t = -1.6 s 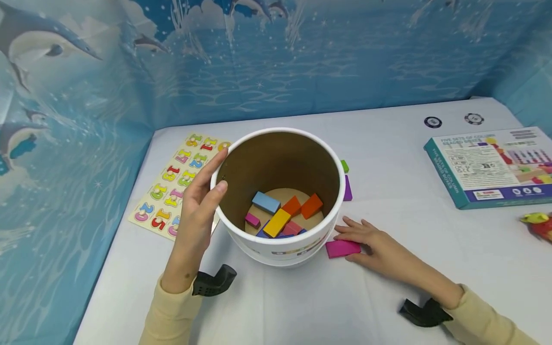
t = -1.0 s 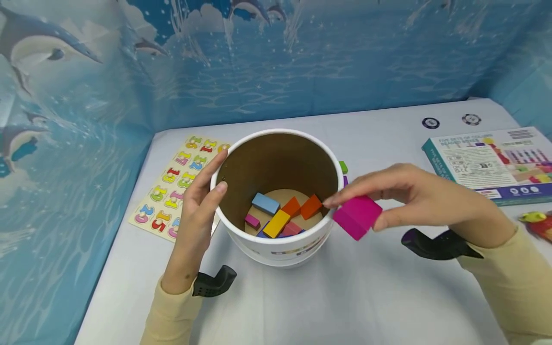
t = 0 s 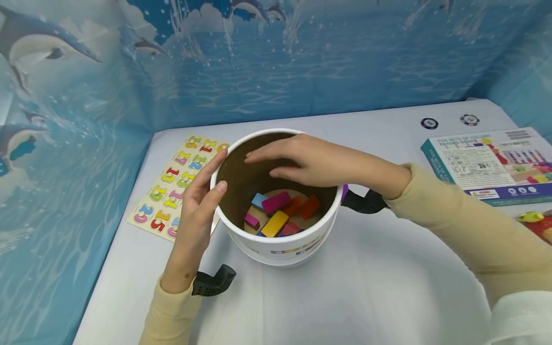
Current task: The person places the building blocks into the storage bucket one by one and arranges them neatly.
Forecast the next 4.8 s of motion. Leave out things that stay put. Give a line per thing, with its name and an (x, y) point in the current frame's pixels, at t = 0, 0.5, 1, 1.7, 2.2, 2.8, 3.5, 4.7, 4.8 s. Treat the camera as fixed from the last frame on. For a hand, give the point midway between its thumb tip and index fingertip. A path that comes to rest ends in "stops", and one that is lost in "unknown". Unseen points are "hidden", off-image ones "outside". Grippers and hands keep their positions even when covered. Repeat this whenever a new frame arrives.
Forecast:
purple rectangular block: (345, 191) (345, 191) (345, 194) (357, 174) (300, 152) (270, 185) (297, 220) stops
green rectangular block: hidden hidden hidden hidden hidden hidden hidden (350, 173) (356, 156)
right hand: (269, 169) (354, 158) (347, 190) (367, 172) (314, 144) (273, 185) (337, 163) (362, 172) (372, 158)

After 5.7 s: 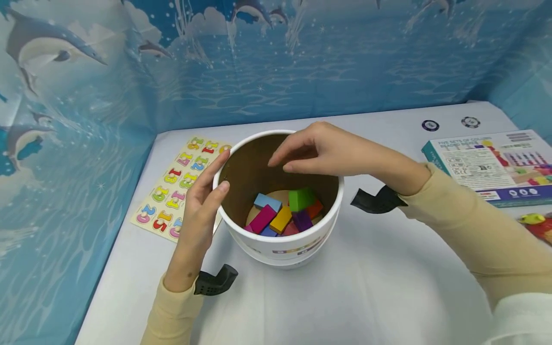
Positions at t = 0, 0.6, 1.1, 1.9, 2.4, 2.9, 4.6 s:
green rectangular block: (302, 199) (308, 221) stops
green rectangular block: (343, 166) (343, 166) (345, 167) (349, 169) (358, 123) (288, 170) (280, 213)
right hand: (288, 167) (338, 150) (331, 165) (340, 168) (357, 124) (282, 175) unknown

